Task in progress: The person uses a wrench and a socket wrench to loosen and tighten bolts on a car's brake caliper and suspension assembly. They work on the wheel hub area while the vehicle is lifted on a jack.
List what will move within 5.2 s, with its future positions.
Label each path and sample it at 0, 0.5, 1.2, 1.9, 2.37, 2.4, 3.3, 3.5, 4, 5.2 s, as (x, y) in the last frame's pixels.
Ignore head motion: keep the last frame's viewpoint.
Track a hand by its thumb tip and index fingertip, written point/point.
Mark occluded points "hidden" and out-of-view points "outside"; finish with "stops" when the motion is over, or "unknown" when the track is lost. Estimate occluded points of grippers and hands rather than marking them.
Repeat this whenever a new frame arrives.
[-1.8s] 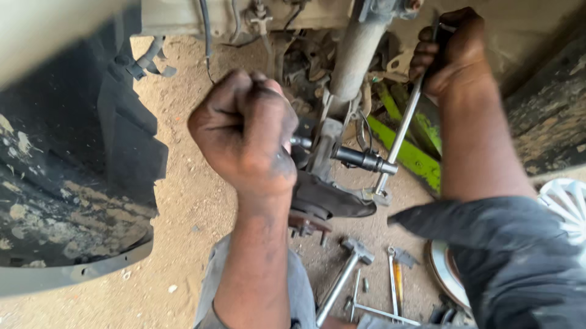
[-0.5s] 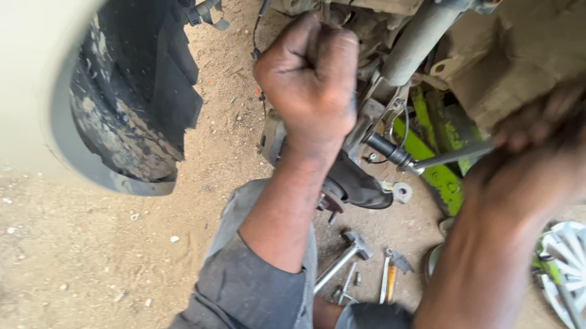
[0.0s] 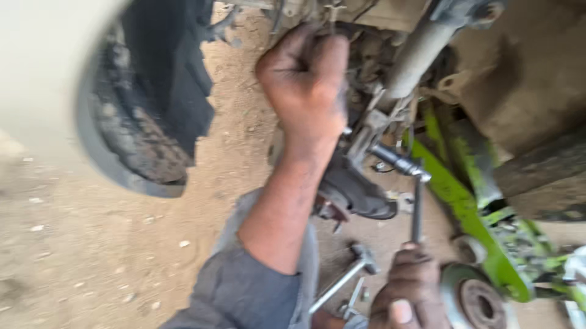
sliding T-bar socket wrench: (418, 196) (423, 190) (437, 140) (436, 137) (438, 135) (438, 135) (432, 159) (437, 150) (441, 152) (452, 154)
L-shaped wrench: (346, 130) (352, 125) (360, 118) (366, 120) (364, 115) (363, 114) (357, 94) (354, 87) (332, 121) (300, 154)
left hand: (331, 37)/(323, 74) (373, 10)/(361, 47) (372, 11)/(361, 52) (376, 9)/(364, 52) (372, 5)/(352, 51) (373, 5)/(352, 52) (359, 4)/(333, 40) (349, 20)/(321, 54) (296, 131)/(285, 143) (285, 181)/(281, 183)
right hand: (386, 295)/(384, 284) (390, 165)/(398, 146) (415, 139)/(410, 151) (420, 137)/(415, 145) (476, 115)/(446, 116) (484, 110)/(453, 108) (510, 63)/(483, 71) (525, 48)/(494, 58) (565, 26)/(527, 56) (585, 66)/(539, 64)

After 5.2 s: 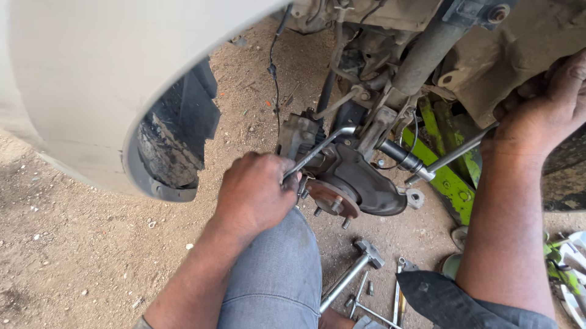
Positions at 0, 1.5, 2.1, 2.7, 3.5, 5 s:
sliding T-bar socket wrench: (455, 154) (448, 150) (453, 139) (467, 127) (473, 156) (425, 200)
L-shaped wrench: (311, 154) (343, 134) (369, 131) (357, 130) (357, 142) hidden
left hand: (297, 180)/(293, 182) (346, 157)/(333, 150) (370, 158)/(355, 144) (366, 165)/(339, 166) (350, 157)/(322, 178) (392, 69)/(375, 98)
right hand: (580, 72)/(538, 70) outside/(535, 90) outside/(535, 71) outside/(560, 41) outside/(573, 76) (402, 166)/(408, 147)

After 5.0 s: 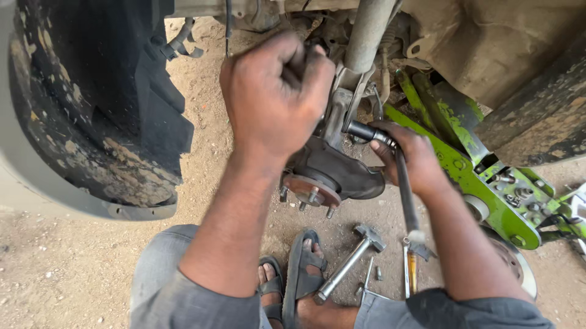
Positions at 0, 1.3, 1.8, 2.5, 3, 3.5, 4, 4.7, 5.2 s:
sliding T-bar socket wrench: (403, 174) (411, 109) (408, 109) (414, 100) (420, 108) (424, 103) (421, 98) (427, 106) (429, 100)
L-shaped wrench: hidden (284, 137) (288, 125) (296, 102) (290, 108) (285, 114) (284, 130) (286, 135) (288, 137)
left hand: (315, 51)/(305, 83) (276, 157)/(274, 145) (325, 44)/(306, 65) (302, 105)/(287, 135) (290, 90)/(276, 131) (275, 122)/(262, 163) (274, 166)/(269, 154) (278, 165)/(277, 169) (286, 168)/(281, 175)
right hand: (373, 144)/(376, 124) (382, 121)/(390, 118) (428, 75)/(421, 67) outside outside outside outside outside outside

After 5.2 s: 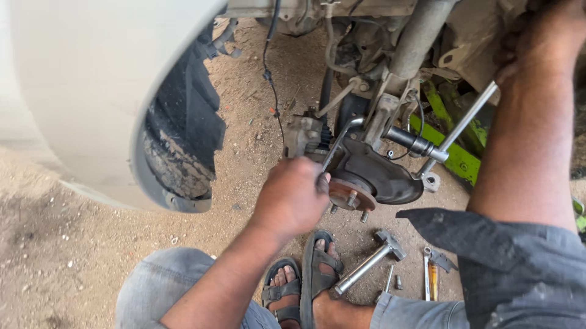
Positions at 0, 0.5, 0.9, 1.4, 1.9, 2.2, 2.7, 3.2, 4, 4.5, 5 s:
sliding T-bar socket wrench: (462, 125) (464, 132) (465, 135) (459, 130) (461, 134) (468, 143) (471, 166) (457, 174) (441, 181) (466, 120) (457, 126)
left hand: (328, 181)/(321, 186) (324, 182)/(314, 183) (313, 197)/(313, 194) (311, 189)/(308, 194) (312, 190)/(310, 194) (321, 183)/(314, 192) (322, 191)/(316, 194) (319, 191)/(312, 199) (313, 195)/(311, 193) (314, 189)/(313, 189) (315, 197)/(311, 194)
right hand: (563, 6)/(543, 13) (534, 17)/(525, 13) (559, 34)/(545, 53) (530, 29)/(522, 39) (541, 51)/(537, 64) outside/(560, 86) outside/(539, 144) (524, 243)/(478, 235) (415, 152)/(418, 137) (419, 140)/(419, 145) (421, 134)/(429, 136)

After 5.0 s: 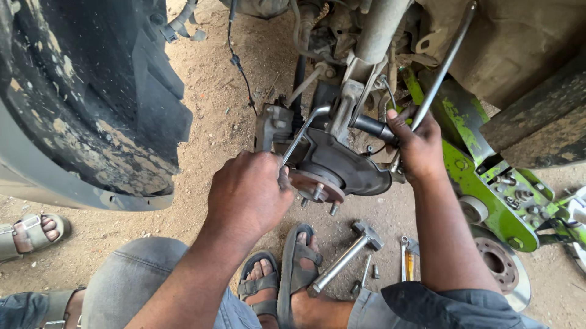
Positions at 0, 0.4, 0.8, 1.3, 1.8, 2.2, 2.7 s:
left hand: (281, 185)/(277, 182) (286, 174)/(283, 180) (286, 180)/(278, 186) (282, 184)/(276, 188) (274, 193)/(275, 194) (274, 196)/(274, 194) (280, 184)/(278, 183)
right hand: (392, 113)/(400, 115) (417, 101)/(420, 93) (419, 101)/(419, 97) (415, 101)/(415, 102) (467, 56)/(438, 74) (502, 1)/(458, 6) outside/(483, 6)

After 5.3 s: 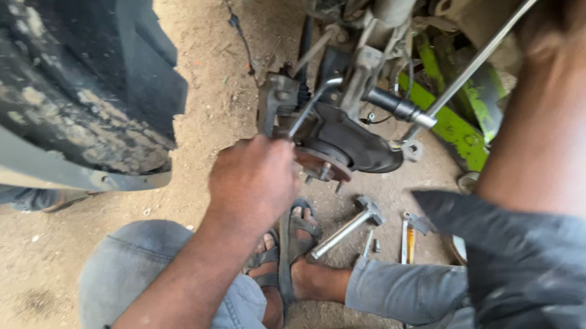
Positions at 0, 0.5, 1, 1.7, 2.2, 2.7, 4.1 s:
sliding T-bar socket wrench: hidden (457, 92) (462, 80) (448, 87) (467, 73) (465, 67) (457, 61)
left hand: (286, 175)/(280, 171) (288, 169)/(279, 167) (285, 162)/(278, 161) (287, 180)/(280, 176) (286, 174)/(283, 173) (290, 162)/(290, 155) (290, 162)/(279, 151)

